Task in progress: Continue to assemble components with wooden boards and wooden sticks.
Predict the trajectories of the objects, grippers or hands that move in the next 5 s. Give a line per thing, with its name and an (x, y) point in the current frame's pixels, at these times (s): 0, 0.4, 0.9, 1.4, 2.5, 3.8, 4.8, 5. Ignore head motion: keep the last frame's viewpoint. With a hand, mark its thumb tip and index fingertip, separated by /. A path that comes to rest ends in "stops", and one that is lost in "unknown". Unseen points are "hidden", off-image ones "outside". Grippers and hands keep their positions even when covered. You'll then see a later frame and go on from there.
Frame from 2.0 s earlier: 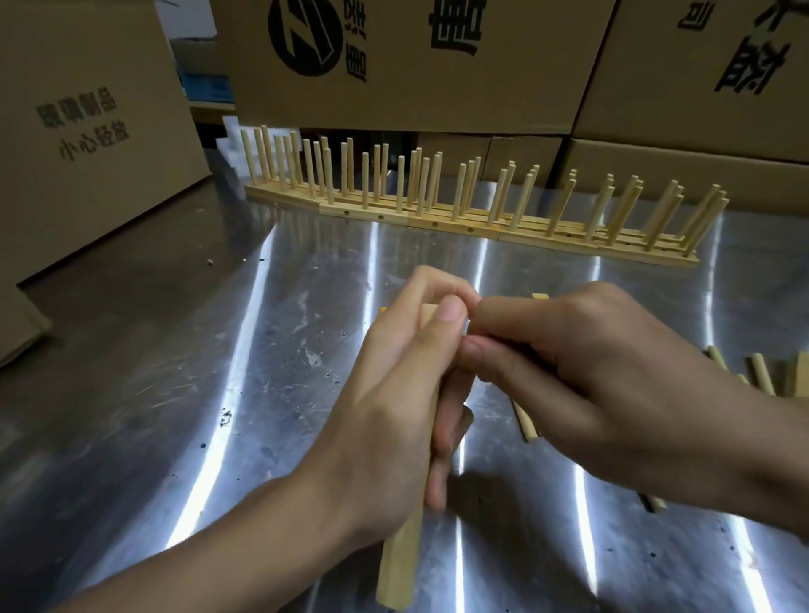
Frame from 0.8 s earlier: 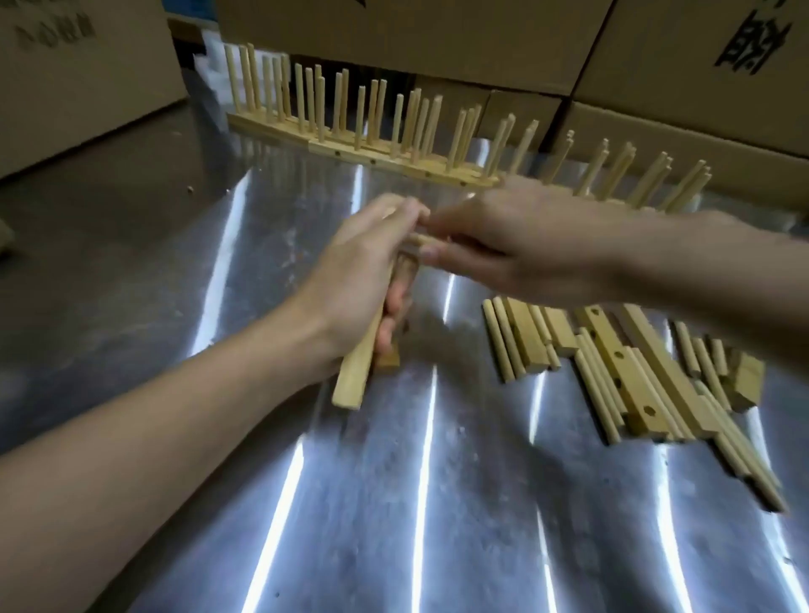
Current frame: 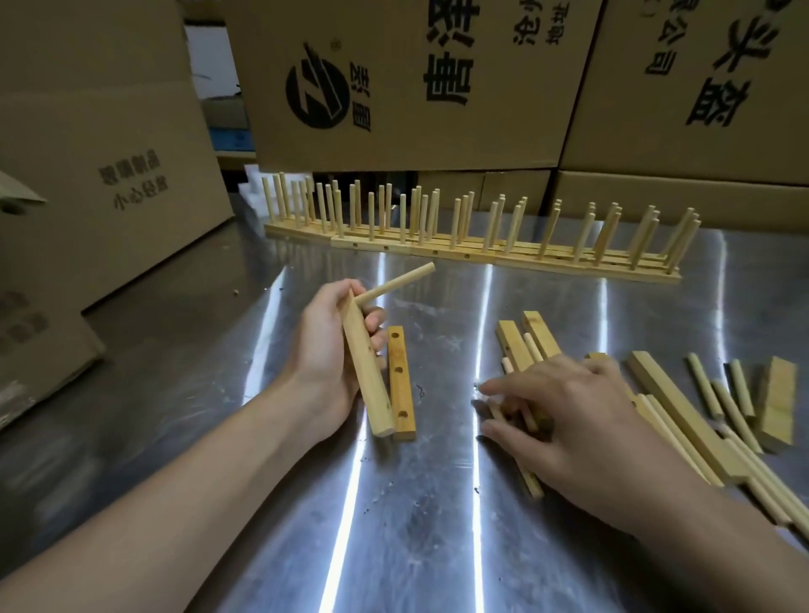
pale wooden board with three holes: (368, 364) (375, 372) (376, 380) (377, 388) (402, 424) (388, 398) (349, 384) (350, 384)
round wooden stick: (396, 283) (415, 293) (436, 298) (442, 315) (482, 344) (467, 311) (378, 293) (378, 294)
round wooden stick: (516, 452) (528, 413) (465, 344) (445, 380) (470, 426) (456, 397) (397, 334) (396, 334)
left hand: (356, 285)/(365, 301) (374, 290)/(386, 305) (390, 293)/(408, 311) (393, 298)/(410, 318) (423, 310)/(438, 338) (409, 285)/(415, 316) (353, 298)/(352, 316) (353, 299)/(352, 317)
right hand: (481, 424)/(473, 392) (507, 365)/(486, 349) (514, 360)/(503, 345) (486, 390)/(475, 380) (432, 412)/(420, 443) (468, 412)/(450, 358) (493, 415)/(485, 382) (516, 425)/(491, 409)

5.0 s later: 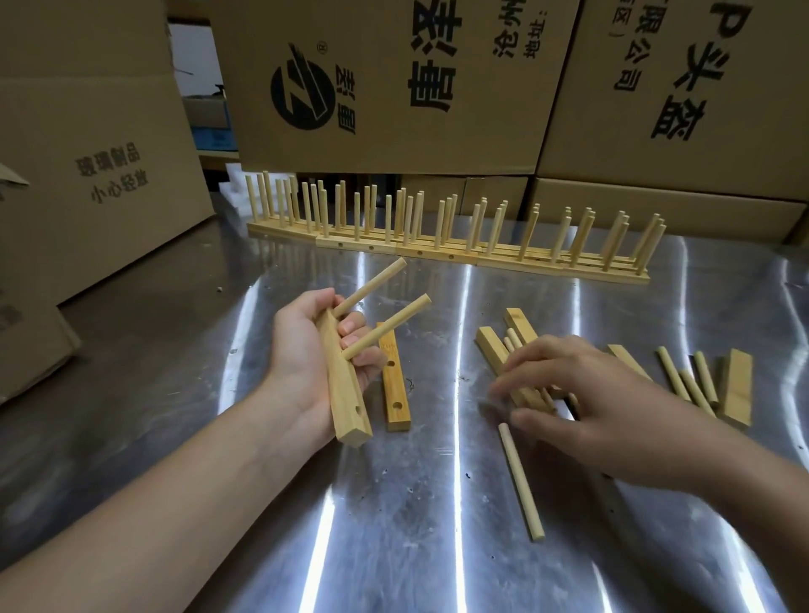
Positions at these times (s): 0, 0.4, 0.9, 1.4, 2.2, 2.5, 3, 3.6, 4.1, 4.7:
pale wooden board with three holes: (341, 375) (343, 380) (343, 378) (344, 369) (340, 362) (341, 363) (347, 367) (369, 353) (364, 348) (362, 342)
round wooden stick: (369, 287) (370, 294) (368, 292) (367, 288) (369, 280) (372, 279) (390, 289) (430, 279) (426, 274) (424, 263)
round wooden stick: (387, 326) (386, 328) (385, 328) (386, 325) (386, 321) (388, 320) (402, 338) (435, 331) (430, 333) (429, 327)
round wooden stick: (521, 482) (468, 419) (485, 360) (455, 383) (416, 383) (417, 391) (408, 411) (427, 371) (414, 409) (413, 408)
left hand: (344, 292)/(344, 308) (345, 300)/(346, 315) (340, 298)/(341, 315) (341, 291)/(343, 309) (343, 281)/(341, 299) (344, 282)/(344, 299) (361, 283)/(358, 299) (381, 278)/(405, 275) (372, 274)/(398, 269) (363, 262)/(391, 254)
right hand: (503, 411)/(480, 397) (474, 436)/(471, 430) (477, 388)/(493, 290) (426, 374)/(474, 372) (388, 390)/(399, 404) (388, 397)/(395, 410) (369, 436)/(377, 438) (397, 368)/(384, 378) (364, 423)/(379, 443) (348, 457)/(366, 443)

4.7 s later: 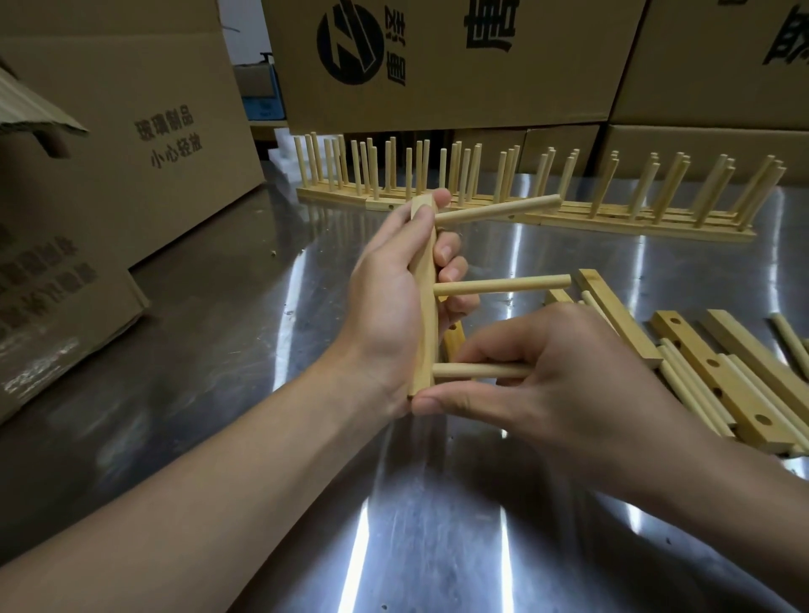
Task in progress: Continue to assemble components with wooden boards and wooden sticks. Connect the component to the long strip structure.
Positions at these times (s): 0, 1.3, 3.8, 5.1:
pale wooden board with three holes: (425, 301) (417, 263) hidden (329, 196)
round wooden stick: (497, 210) (415, 157) hidden (296, 160)
round wooden stick: (502, 284) (464, 209) hidden (324, 164)
round wooden stick: (493, 370) (520, 263) hidden (355, 168)
pale wooden board with three holes: (561, 300) (561, 300) (561, 300) (521, 306)
left hand: (427, 210)/(458, 201) (370, 211)/(390, 199) unknown
right hand: (425, 420)/(436, 407) (463, 276)/(476, 327) unknown

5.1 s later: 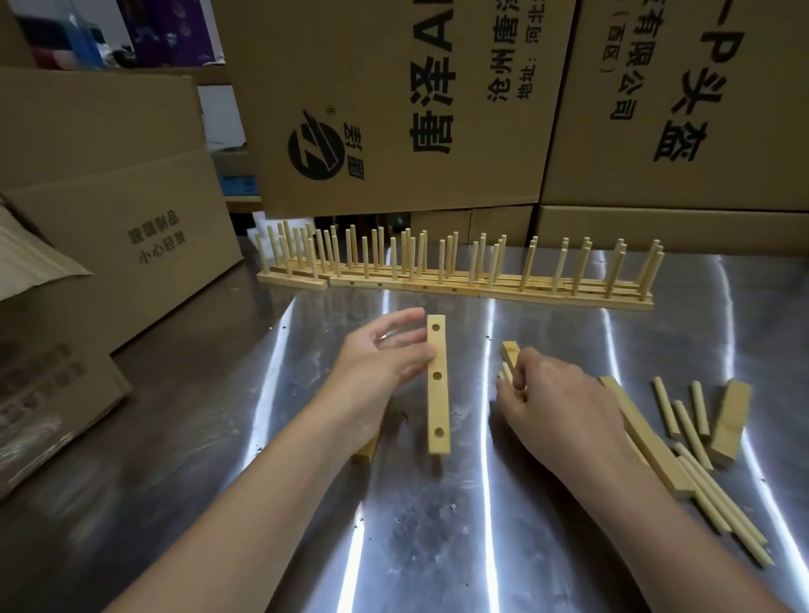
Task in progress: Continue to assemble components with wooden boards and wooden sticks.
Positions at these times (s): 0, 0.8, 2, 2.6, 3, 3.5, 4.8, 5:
pale wooden board with three holes: (437, 384) (450, 386) (448, 398) (428, 392) (428, 383) (439, 389) (423, 382) (419, 376)
round wooden stick: (508, 374) (478, 348) (493, 348) (493, 362) (497, 358) (509, 372) (484, 344) (480, 357)
left hand: (432, 354)/(423, 317) (430, 351)/(426, 322) (438, 369)/(444, 342) (446, 370)/(450, 339) (448, 360)/(454, 324) (459, 361)/(466, 324) (436, 346)/(447, 331) (432, 340)/(446, 326)
right hand: (502, 373)/(523, 387) (481, 350)/(480, 363) (483, 352)/(486, 345) (485, 367)/(482, 361) (484, 354)/(487, 353) (512, 332)/(490, 358) (486, 345)/(486, 337) (482, 356)/(467, 353)

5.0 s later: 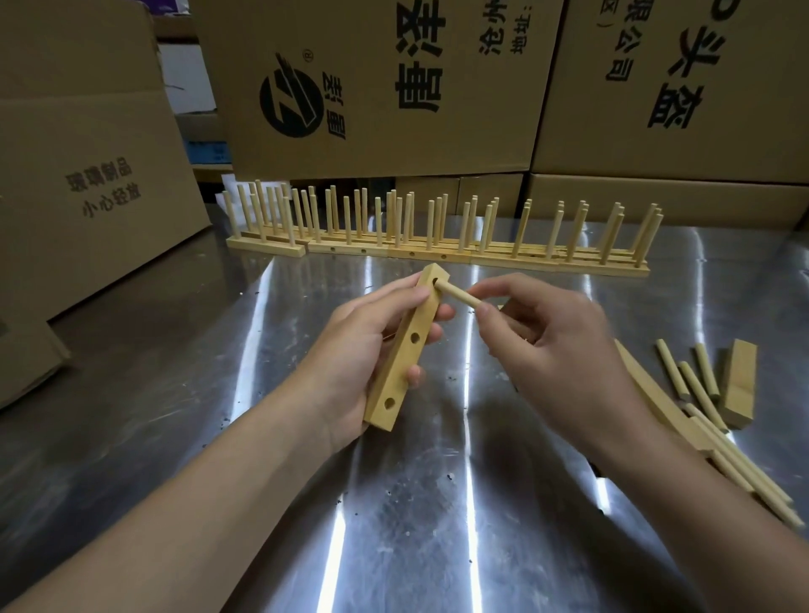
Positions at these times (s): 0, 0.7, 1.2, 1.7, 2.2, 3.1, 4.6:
pale wooden board with three holes: (407, 346) (427, 323) (424, 313) (402, 344) (414, 350) (428, 312) (404, 366)
round wooden stick: (483, 307) (483, 303) (479, 298) (505, 289) (511, 281) (481, 287) (431, 275)
round wooden stick: (511, 362) (511, 362) (511, 362) (511, 362) (511, 362) (511, 362) (481, 368)
left hand: (427, 290)/(443, 274) (449, 303)/(453, 261) (446, 301)/(448, 251) (422, 289)/(431, 267) (435, 293)/(452, 274) (450, 296)/(459, 258) (416, 309)/(441, 322)
right hand: (485, 307)/(468, 303) (482, 294)/(467, 331) (479, 287)/(472, 329) (494, 279)/(494, 283) (492, 280)/(511, 280) (479, 280)/(477, 305) (458, 364)/(470, 341)

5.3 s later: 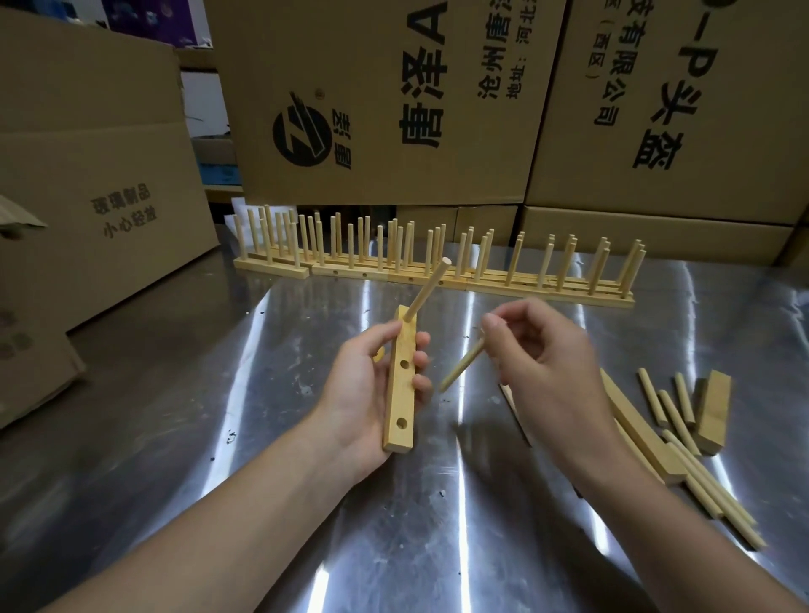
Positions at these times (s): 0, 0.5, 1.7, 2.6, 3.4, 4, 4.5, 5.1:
pale wooden board with three holes: (402, 378) (397, 373) (399, 366) (420, 388) (404, 369) (392, 360) (435, 402) (414, 414)
round wooden stick: (427, 288) (411, 276) (444, 280) (494, 323) (466, 307) (439, 282) (462, 303) (437, 315)
round wooden stick: (470, 358) (463, 326) (433, 368) (469, 391) (464, 369) (450, 342) (479, 376) (462, 396)
left hand: (414, 322)/(440, 337) (423, 317)/(438, 328) (402, 308)/(426, 307) (415, 299)/(472, 296) (417, 300)/(429, 279) (385, 285)/(402, 270) (413, 316)/(423, 301) (387, 340)/(405, 324)
right hand: (491, 318)/(483, 327) (504, 316)/(496, 321) (422, 367)/(425, 406) (427, 381)/(429, 422) (457, 338)/(430, 367) (560, 298)/(513, 303) (558, 281)/(559, 342) (506, 277)/(523, 360)

